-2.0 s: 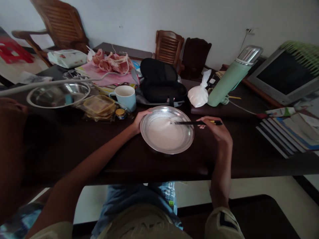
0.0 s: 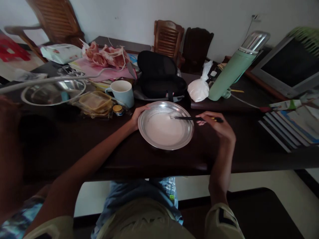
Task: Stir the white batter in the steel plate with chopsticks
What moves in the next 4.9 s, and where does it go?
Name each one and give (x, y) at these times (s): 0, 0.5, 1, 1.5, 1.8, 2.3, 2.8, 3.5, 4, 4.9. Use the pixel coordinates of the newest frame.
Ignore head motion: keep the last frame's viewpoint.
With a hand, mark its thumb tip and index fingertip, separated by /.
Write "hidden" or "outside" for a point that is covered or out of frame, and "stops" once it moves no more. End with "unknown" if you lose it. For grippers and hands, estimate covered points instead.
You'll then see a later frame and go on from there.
black chopsticks: (197, 119) (186, 121) (187, 128) (192, 126) (187, 120) (187, 125) (197, 125) (186, 122) (189, 126) (196, 123)
right hand: (200, 116)/(197, 118) (194, 120)/(190, 122) (194, 120)/(190, 124) (197, 119)/(196, 124) (193, 116)/(193, 122) (194, 119)/(194, 124) (200, 115)/(198, 121) (195, 117)/(194, 121) (195, 118)/(195, 122) (198, 117)/(200, 121)

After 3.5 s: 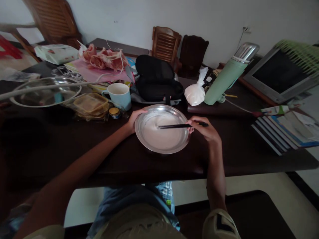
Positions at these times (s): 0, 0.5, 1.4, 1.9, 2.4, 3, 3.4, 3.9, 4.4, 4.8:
black chopsticks: (183, 125) (186, 130) (193, 127) (195, 123) (192, 121) (184, 131) (182, 127) (195, 128) (198, 123) (195, 123)

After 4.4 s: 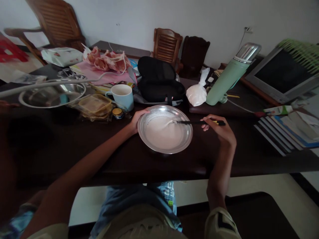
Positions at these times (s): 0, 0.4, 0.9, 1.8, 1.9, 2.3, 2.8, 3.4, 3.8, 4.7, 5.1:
black chopsticks: (199, 123) (197, 123) (187, 128) (198, 128) (197, 122) (194, 122) (187, 130) (197, 124) (192, 123) (185, 132) (192, 128)
right hand: (199, 119)/(198, 123) (198, 121)/(196, 124) (195, 125)/(194, 128) (198, 122)/(196, 126) (199, 119)/(197, 123) (197, 119)/(195, 123) (195, 124)/(193, 128) (197, 122)/(197, 124) (194, 124)/(196, 124) (191, 128)/(193, 129) (193, 125)/(192, 127)

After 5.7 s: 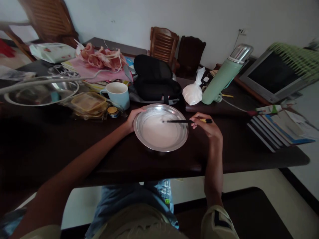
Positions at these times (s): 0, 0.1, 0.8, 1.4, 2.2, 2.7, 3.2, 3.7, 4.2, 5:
black chopsticks: (188, 121) (183, 130) (182, 124) (194, 121) (194, 123) (185, 125) (190, 129) (193, 120) (184, 123) (189, 131)
right hand: (191, 120)/(191, 122) (189, 125)/(189, 128) (189, 125)/(190, 124) (193, 119)/(193, 121) (196, 115)/(193, 121) (190, 121)/(190, 124) (192, 122)/(193, 126) (193, 117)/(194, 121) (190, 121)/(190, 124) (193, 125)/(193, 128)

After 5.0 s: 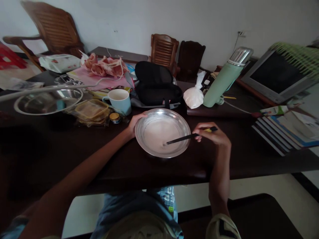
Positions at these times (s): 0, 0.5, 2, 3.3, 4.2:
black chopsticks: (191, 135) (192, 126) (197, 139) (196, 136) (193, 128)
right hand: (195, 129)/(195, 132) (195, 128)/(194, 131) (195, 136)/(194, 137) (193, 129)/(194, 133) (193, 127)/(193, 131)

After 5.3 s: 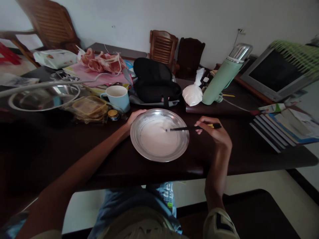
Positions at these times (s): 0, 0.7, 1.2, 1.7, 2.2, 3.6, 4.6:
black chopsticks: (194, 127) (195, 132) (179, 133) (198, 132) (182, 134) (188, 127) (191, 127)

